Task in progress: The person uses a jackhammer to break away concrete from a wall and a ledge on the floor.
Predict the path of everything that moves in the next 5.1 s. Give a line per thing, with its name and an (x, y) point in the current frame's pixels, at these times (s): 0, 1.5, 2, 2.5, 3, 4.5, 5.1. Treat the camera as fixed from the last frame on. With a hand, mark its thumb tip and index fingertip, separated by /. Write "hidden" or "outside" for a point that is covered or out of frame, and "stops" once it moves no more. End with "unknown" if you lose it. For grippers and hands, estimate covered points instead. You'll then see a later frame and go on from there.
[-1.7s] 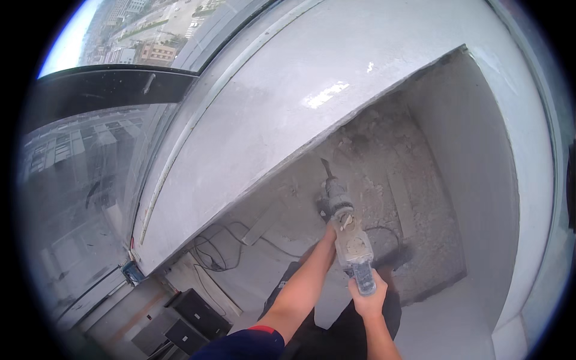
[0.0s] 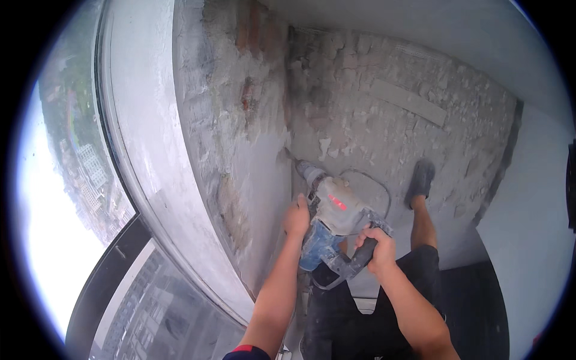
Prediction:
grey and blue corded jackhammer: (335, 216) (349, 204) (344, 209) (342, 206) (359, 217) (355, 217) (359, 209)
left hand: (302, 195)/(301, 207) (318, 189)/(307, 201) (309, 189)/(307, 203) (309, 187)/(307, 199) (330, 199)/(316, 215) (328, 202)/(312, 219) (327, 197)/(314, 216)
right hand: (370, 231)/(367, 228) (386, 211)/(382, 210) (379, 219)/(377, 218) (376, 217)/(373, 214) (400, 224)/(393, 221) (395, 224)/(390, 223) (399, 216)/(394, 216)

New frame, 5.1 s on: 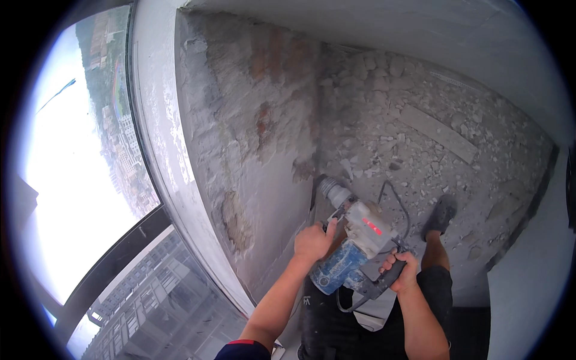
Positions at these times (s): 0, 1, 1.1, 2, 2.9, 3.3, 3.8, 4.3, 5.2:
grey and blue corded jackhammer: (363, 238) (364, 232) (363, 232) (345, 239) (353, 228) (349, 231) (362, 238) (365, 230) (356, 228)
left hand: (335, 221)/(321, 235) (331, 215)/(345, 210) (333, 215)/(346, 209) (346, 216)/(351, 203) (355, 206)/(354, 193) (358, 205)/(356, 192) (357, 207)/(351, 196) (366, 200)/(355, 190) (352, 196)/(357, 189)
right hand: (400, 255)/(396, 253) (389, 272)/(390, 268) (389, 272)/(390, 267) (345, 299)/(351, 286) (362, 291)/(364, 272) (356, 293)/(356, 274) (373, 282)/(375, 270) (385, 275)/(386, 263) (368, 278)/(369, 267)

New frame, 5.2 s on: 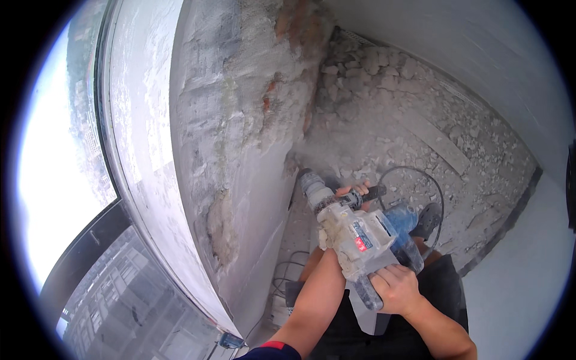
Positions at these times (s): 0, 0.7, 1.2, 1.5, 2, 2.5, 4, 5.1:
grey and blue corded jackhammer: (356, 236) (351, 230) (353, 230) (347, 218) (343, 233) (375, 286) (385, 287) (379, 293)
left hand: (348, 198)/(355, 192) (338, 198)/(347, 188) (343, 191)/(351, 185) (336, 189)/(346, 182) (351, 214)/(362, 210) (359, 250)/(369, 246) (366, 229)/(368, 221) (374, 228)/(372, 214)
right hand: (371, 291)/(374, 279) (362, 288)/(367, 279) (364, 287)/(369, 277) (351, 271)/(353, 264) (331, 297)/(335, 273) (384, 346)/(394, 333) (413, 348)/(418, 340) outside

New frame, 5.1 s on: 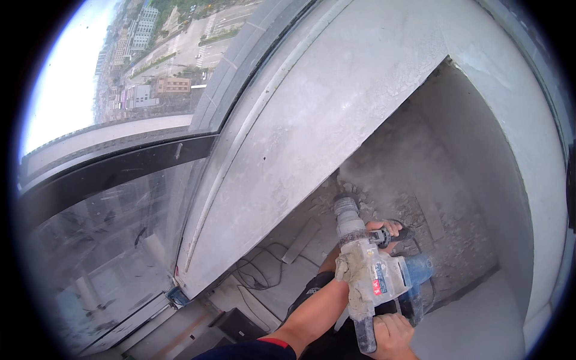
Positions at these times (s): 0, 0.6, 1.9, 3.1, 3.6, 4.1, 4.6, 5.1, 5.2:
grey and blue corded jackhammer: (371, 274) (370, 273) (346, 288) (339, 280) (339, 277) (340, 275) (335, 277) (335, 275) (333, 272)
left hand: (375, 238)/(379, 229) (378, 239)/(381, 229) (328, 258)/(307, 265) (316, 240)/(309, 259) (311, 236)/(306, 254) (315, 235)/(305, 251) (317, 236)/(302, 251) (328, 248)/(298, 246) (327, 248)/(295, 244)
right hand: (369, 330)/(375, 321) (363, 333)/(369, 326) (375, 316)/(372, 310) (370, 313)/(368, 309) (369, 314)/(368, 311) (364, 315)/(363, 310) (361, 312)/(358, 308) (358, 309)/(354, 305) (357, 307)/(353, 303)

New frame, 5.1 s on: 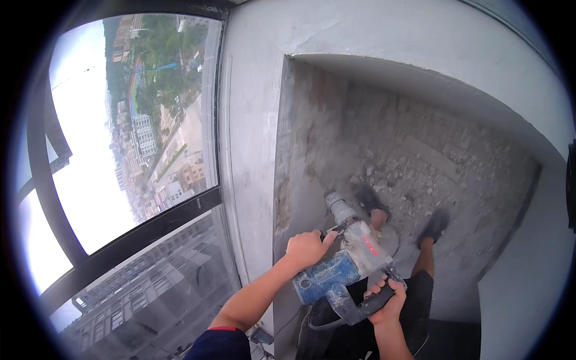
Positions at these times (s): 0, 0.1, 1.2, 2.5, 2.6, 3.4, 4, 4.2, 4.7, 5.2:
grey and blue corded jackhammer: (355, 256) (350, 254) (349, 249) (337, 234) (350, 232) (343, 229) (365, 245) (368, 248) (362, 235) (342, 220)
left hand: (336, 235)/(317, 245) (334, 235)/(312, 243) (337, 242)/(340, 237) (335, 227)/(346, 226) (340, 225)/(351, 224) (332, 220)/(342, 220) (348, 233)/(345, 232) (348, 236)/(341, 234) (342, 225)/(337, 223) (334, 217)/(333, 216)
right hand: (391, 281)/(387, 278) (388, 279)/(383, 277) (353, 289)/(354, 287) (333, 272)/(338, 268) (339, 270)/(344, 266) (340, 263)/(344, 260) (386, 272)/(386, 265) (397, 278)/(395, 269) (391, 261)/(390, 256) (348, 252)/(350, 246)

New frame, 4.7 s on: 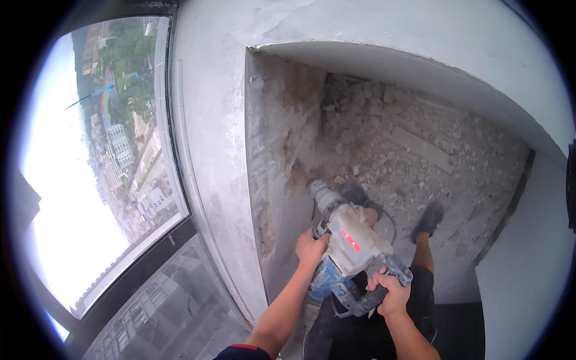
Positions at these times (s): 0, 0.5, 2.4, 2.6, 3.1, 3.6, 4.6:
grey and blue corded jackhammer: (349, 247) (327, 230) (345, 207) (355, 221) (344, 230) (358, 221) (347, 218)
left hand: (327, 235)/(321, 231) (317, 223)/(316, 221) (326, 201)/(327, 201) (337, 211)/(335, 212) (327, 225)/(326, 221) (339, 212)/(337, 211) (328, 214)/(323, 212)
right hand: (384, 277)/(383, 271) (338, 276)/(339, 269) (358, 232)/(358, 229) (376, 245)/(374, 240) (366, 260)/(364, 258) (380, 246)/(379, 242) (366, 240)/(364, 237)

